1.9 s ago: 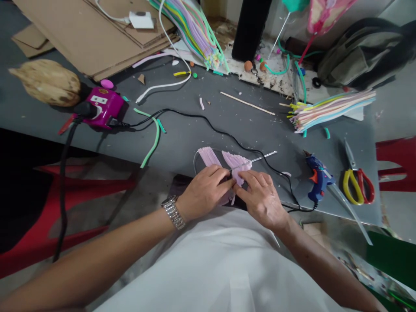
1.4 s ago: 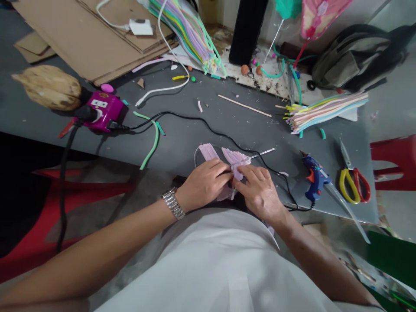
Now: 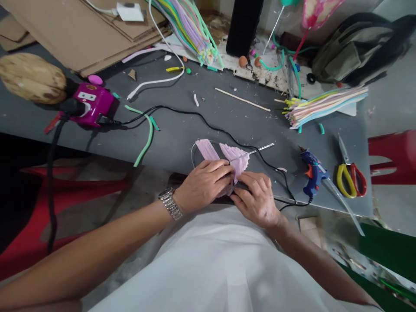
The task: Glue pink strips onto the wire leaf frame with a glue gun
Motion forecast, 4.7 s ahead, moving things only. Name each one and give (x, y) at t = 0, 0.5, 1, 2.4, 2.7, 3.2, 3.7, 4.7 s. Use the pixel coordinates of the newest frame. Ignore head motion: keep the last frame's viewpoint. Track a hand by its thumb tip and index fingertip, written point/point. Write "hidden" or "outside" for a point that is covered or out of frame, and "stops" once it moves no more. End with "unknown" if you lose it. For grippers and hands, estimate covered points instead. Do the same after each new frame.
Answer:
right hand: (235, 193)/(235, 192) (237, 194)/(233, 196) (240, 194)/(235, 194) (244, 189)/(239, 191) (245, 190)/(239, 191) (243, 190)/(238, 192) (243, 190)/(239, 192) (315, 182)/(323, 185)

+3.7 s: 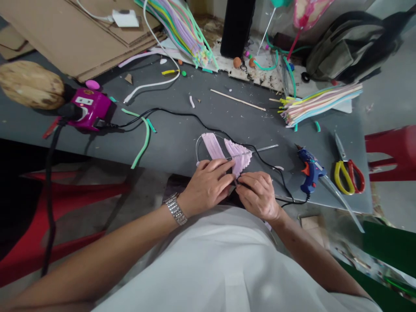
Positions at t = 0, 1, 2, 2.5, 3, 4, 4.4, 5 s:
blue hot glue gun: (311, 168) (317, 170) (308, 188) (268, 196) (265, 196) (265, 197) stops
left hand: (229, 184)/(235, 179) (233, 182)/(236, 181) (234, 181)/(239, 171) stops
right hand: (240, 189)/(236, 191) (312, 179)/(321, 183) (294, 199)/(286, 196) (259, 206)/(260, 206) (256, 206)/(257, 207) (256, 205)/(259, 211) stops

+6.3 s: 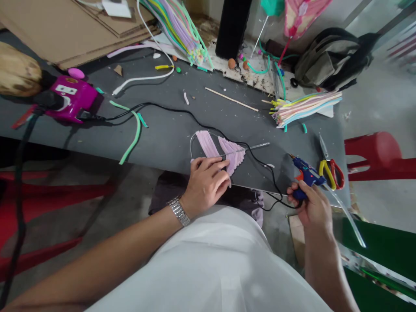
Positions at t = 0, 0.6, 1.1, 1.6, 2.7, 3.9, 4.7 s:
right hand: (299, 181)/(299, 184) (232, 192)/(231, 191) (236, 189)/(229, 189) (236, 188)/(230, 188) (232, 167)/(230, 173) (232, 167)/(232, 171) (232, 167)/(232, 170)

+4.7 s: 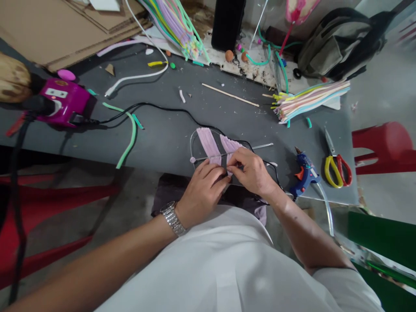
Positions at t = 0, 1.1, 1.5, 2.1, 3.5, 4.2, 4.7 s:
wire leaf frame with pink strips: (219, 154) (222, 151) (280, 105) (271, 128) (245, 154) (243, 156) (242, 158)
left hand: (222, 184)/(232, 181) (181, 161)/(175, 160) (190, 197)/(181, 213) (231, 166)/(217, 187) (250, 169)/(246, 171) (246, 173)/(242, 175) (242, 173)/(240, 174)
right hand: (232, 167)/(233, 170) (253, 149)/(247, 153) (266, 134)/(264, 132) (259, 173)/(250, 180) (275, 167)/(270, 166) (272, 170)/(267, 168) (269, 170)/(266, 172)

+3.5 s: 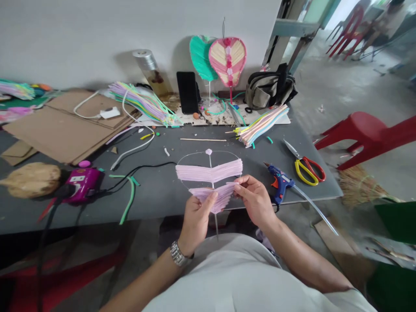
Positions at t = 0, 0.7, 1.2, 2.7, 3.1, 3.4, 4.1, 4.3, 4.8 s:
wire leaf frame with pink strips: (213, 182) (213, 184) (214, 185) (214, 185) (229, 170) (205, 172) (205, 182) (201, 185) (201, 185)
left hand: (218, 192)/(221, 195) (217, 196)/(219, 199) (215, 197)/(219, 199) (214, 200)/(207, 208) (203, 200)/(203, 206) (211, 206)/(211, 202) (207, 206)/(208, 209) (199, 203)/(202, 207) (196, 203)/(196, 209)
right hand: (234, 185)/(237, 185) (235, 188)/(236, 187) (234, 189)/(237, 191) (229, 190)/(234, 192) (242, 180)/(245, 184) (223, 197)/(216, 198) (208, 199)/(206, 202) (207, 201)/(206, 204) (204, 199)/(203, 202)

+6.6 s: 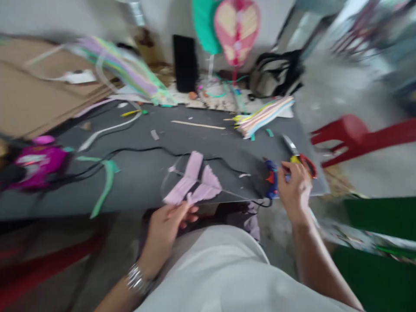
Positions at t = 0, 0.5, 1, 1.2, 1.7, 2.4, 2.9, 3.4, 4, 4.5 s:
wire leaf frame with pink strips: (194, 181) (194, 179) (193, 178) (189, 179) (192, 179) (192, 179) (197, 180) (197, 180) (200, 180) (228, 157)
scissors with yellow and red handles: (297, 157) (297, 160) (294, 165) (252, 207) (227, 209) (224, 210) (223, 218) (293, 174) (300, 172) (300, 172)
left hand: (192, 202)/(194, 209) (196, 200)/(192, 203) (187, 199)/(187, 205) (181, 199)/(180, 204) (186, 201)/(187, 206) (186, 199)/(187, 206) (188, 201)/(188, 205) (188, 192)/(186, 201) (184, 198)/(184, 201) (183, 191)/(184, 196)
right hand: (278, 169)/(277, 165) (304, 173)/(307, 169) (281, 182)/(286, 178) (250, 227)/(257, 213) (234, 219)/(243, 213) (232, 220)/(246, 218) (230, 226)/(243, 227) (288, 185)/(297, 189) (221, 220)/(227, 219) (230, 202)/(224, 205)

